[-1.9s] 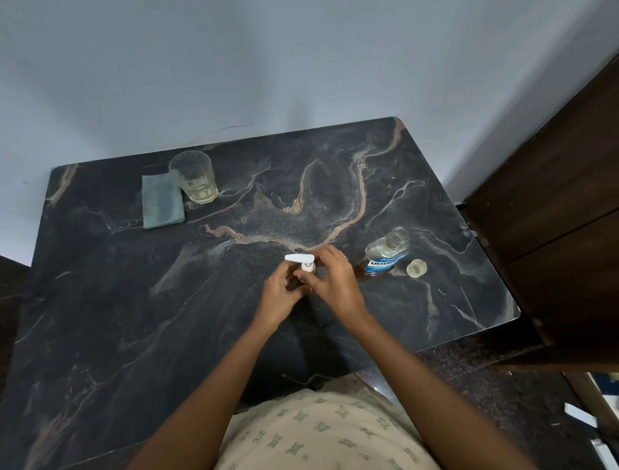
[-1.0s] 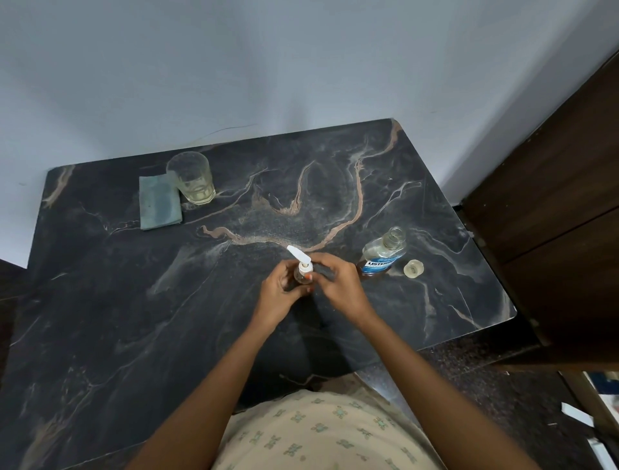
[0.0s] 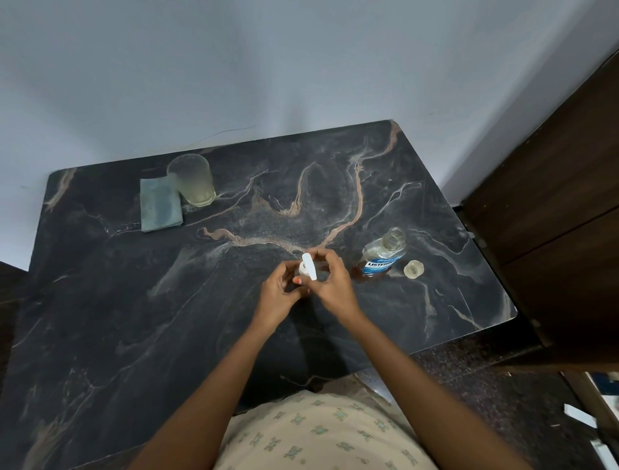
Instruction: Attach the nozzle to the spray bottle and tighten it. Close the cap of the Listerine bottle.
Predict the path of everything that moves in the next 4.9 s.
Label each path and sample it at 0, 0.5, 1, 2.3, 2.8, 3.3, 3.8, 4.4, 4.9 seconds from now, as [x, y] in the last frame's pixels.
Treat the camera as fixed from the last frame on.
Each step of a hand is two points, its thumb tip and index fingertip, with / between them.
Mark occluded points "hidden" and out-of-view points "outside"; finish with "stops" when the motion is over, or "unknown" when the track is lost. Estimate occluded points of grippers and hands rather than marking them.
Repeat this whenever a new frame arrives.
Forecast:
left hand: [309, 291]/[304, 267] [310, 290]/[304, 263] [312, 292]/[304, 266] [312, 292]/[304, 265] [312, 291]/[304, 266] [310, 293]/[303, 265] [300, 315]/[293, 295] [362, 297]/[349, 262] [387, 266]/[381, 236]
right hand: [294, 278]/[302, 255] [297, 277]/[306, 261] [301, 278]/[302, 261] [302, 275]/[301, 261] [309, 273]/[301, 260] [307, 276]/[304, 258] [335, 299]/[332, 280] [398, 288]/[402, 274] [407, 279]/[415, 263]

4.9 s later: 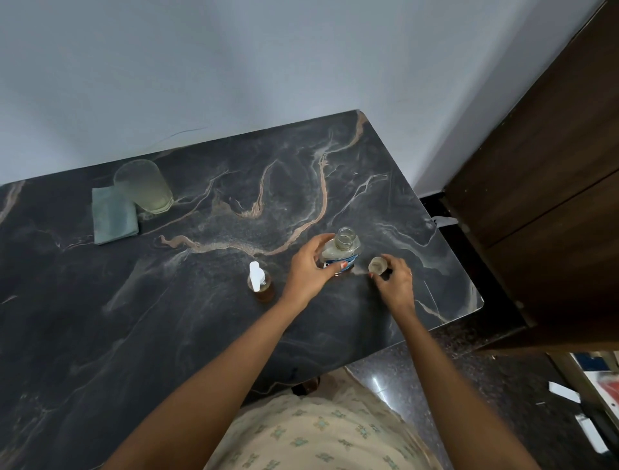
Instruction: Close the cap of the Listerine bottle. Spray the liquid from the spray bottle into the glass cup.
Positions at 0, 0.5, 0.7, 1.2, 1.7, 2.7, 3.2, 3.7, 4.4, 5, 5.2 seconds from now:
translucent Listerine cap: [378, 266] [374, 247] [368, 237] [348, 234] stops
left hand: [344, 266]/[337, 236] [344, 265]/[336, 238] [345, 265]/[337, 239] [344, 265]/[336, 240] [343, 265]/[336, 240] [344, 264]/[334, 240] [345, 264]/[336, 242] [347, 260]/[336, 235] [272, 215]/[254, 181] [156, 199]/[121, 173] [149, 196]/[113, 168]
right hand: [371, 276]/[380, 259] [372, 256]/[371, 237] [373, 244]/[361, 222] [352, 240]/[341, 221] [338, 239]/[349, 221] [342, 239]/[335, 220] [342, 239]/[334, 223] [336, 238]/[334, 224] [294, 192]/[292, 182] [178, 198]/[177, 169] [163, 202]/[163, 162]

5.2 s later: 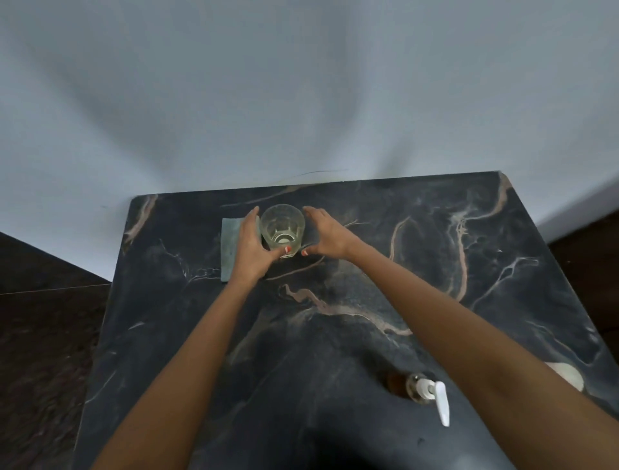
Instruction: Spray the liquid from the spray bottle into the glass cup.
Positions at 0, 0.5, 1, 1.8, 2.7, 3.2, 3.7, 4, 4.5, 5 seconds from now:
small clear bottle of amber liquid: [406, 386] [406, 386] [406, 386] [406, 386] [406, 386] [406, 386] [408, 386] [409, 389] [406, 419] [403, 418]
white pump nozzle: [437, 395] [437, 395] [437, 395] [437, 395] [437, 395] [437, 395] [434, 395] [434, 396] [429, 435] [421, 430]
clear glass cup: [283, 230] [285, 230] [314, 273] [341, 398] [351, 401] stops
left hand: [289, 247]/[258, 209] [293, 252]/[274, 214] [323, 301]/[300, 249] [344, 444]/[329, 367] [354, 447]/[338, 371] [365, 444]/[339, 370] stops
right hand: [302, 255]/[305, 209] [288, 255]/[293, 213] [318, 301]/[326, 244] [335, 433]/[350, 371] [347, 439]/[363, 373] [412, 437]/[406, 405] [425, 406]/[397, 366] [418, 407]/[402, 372] [391, 427]/[414, 402] [380, 435]/[403, 391]

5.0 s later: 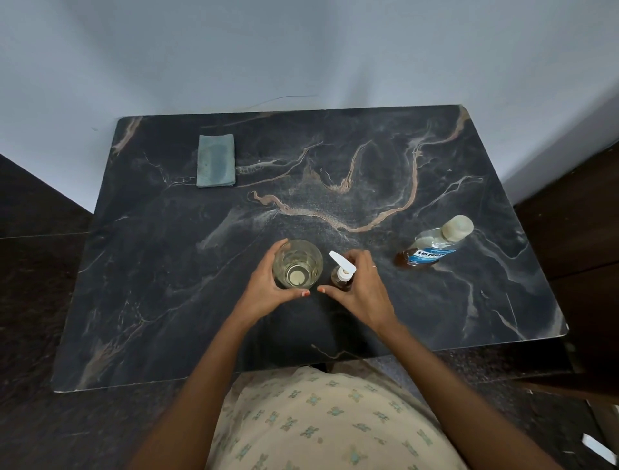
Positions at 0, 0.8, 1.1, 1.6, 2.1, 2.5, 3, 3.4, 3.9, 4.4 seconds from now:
white pump nozzle: [343, 265] [337, 259] [332, 261] [326, 268] [328, 265] [330, 266] [329, 267] [330, 267] stops
right hand: [319, 287]/[342, 258] [325, 279]/[338, 236] [324, 279]/[326, 243] [327, 285]/[320, 257] [330, 283]/[323, 255] [332, 282]/[326, 257] [329, 284]/[323, 259] [330, 284]/[323, 257] [332, 285]/[325, 258] [334, 281]/[327, 256]

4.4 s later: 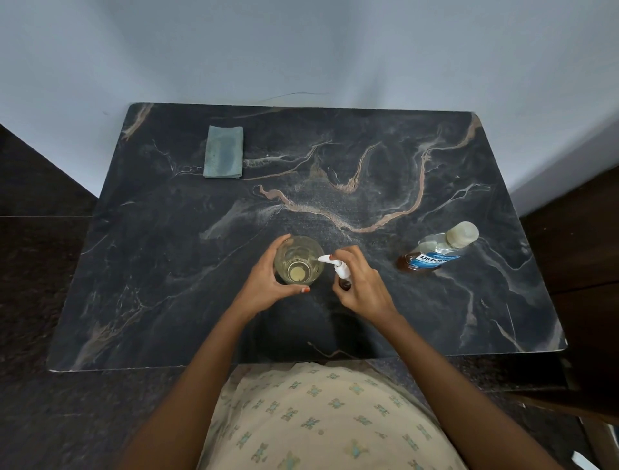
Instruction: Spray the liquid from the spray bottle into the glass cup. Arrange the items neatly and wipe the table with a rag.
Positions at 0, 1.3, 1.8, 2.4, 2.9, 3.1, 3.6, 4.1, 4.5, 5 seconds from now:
small clear bottle of amber liquid: [344, 282] [345, 277] [346, 264] [351, 267] [354, 272] [355, 268] [346, 204] [330, 147] [323, 137] [322, 137]
white pump nozzle: [336, 264] [337, 257] [353, 237] [354, 254] [357, 256] [357, 252] [351, 185] [338, 124] [329, 114] [326, 112]
clear glass cup: [299, 261] [299, 261] [300, 261] [299, 261] [298, 261] [298, 260] [284, 198] [271, 142] [266, 131] [267, 132]
left hand: [309, 289]/[291, 234] [312, 290]/[292, 233] [309, 290]/[292, 234] [309, 291]/[289, 233] [317, 289]/[285, 245] [316, 285]/[288, 244] [305, 221]/[273, 188] [290, 162]/[259, 136] [286, 148]/[254, 126] [286, 151]/[252, 126]
right hand: [334, 280]/[329, 254] [330, 276]/[332, 236] [327, 258]/[350, 211] [330, 271]/[345, 233] [334, 278]/[355, 259] [337, 274]/[355, 256] [337, 215]/[344, 195] [334, 158]/[334, 134] [328, 148]/[326, 124] [324, 151]/[324, 127]

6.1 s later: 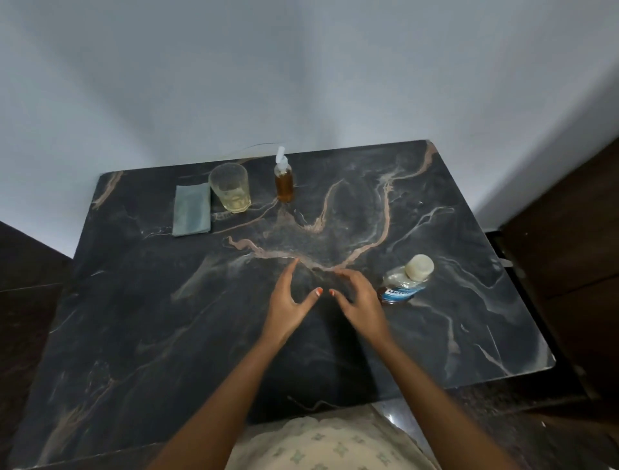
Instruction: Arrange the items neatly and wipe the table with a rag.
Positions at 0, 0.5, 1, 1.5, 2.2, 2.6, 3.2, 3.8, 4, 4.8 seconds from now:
Listerine bottle: [400, 285] [400, 285] [403, 287] [372, 230] [337, 172] stops
translucent Listerine cap: [420, 266] [420, 266] [420, 267] [384, 204] [341, 143] stops
left hand: [320, 288]/[298, 256] [392, 310]/[378, 271] [388, 294]/[386, 274] [362, 237]/[357, 217] [330, 177]/[323, 164] [331, 176]/[324, 164] [324, 195]/[316, 182] [230, 224]/[228, 211] [196, 218]/[191, 207] [184, 218]/[180, 213]
right hand: [332, 292]/[335, 273] [406, 320]/[411, 303] [403, 294]/[413, 273] [375, 239]/[383, 221] [339, 180]/[348, 165] [341, 179]/[350, 164] [337, 200]/[345, 185] [254, 226]/[255, 219] [221, 222]/[225, 215] [205, 218]/[209, 211]

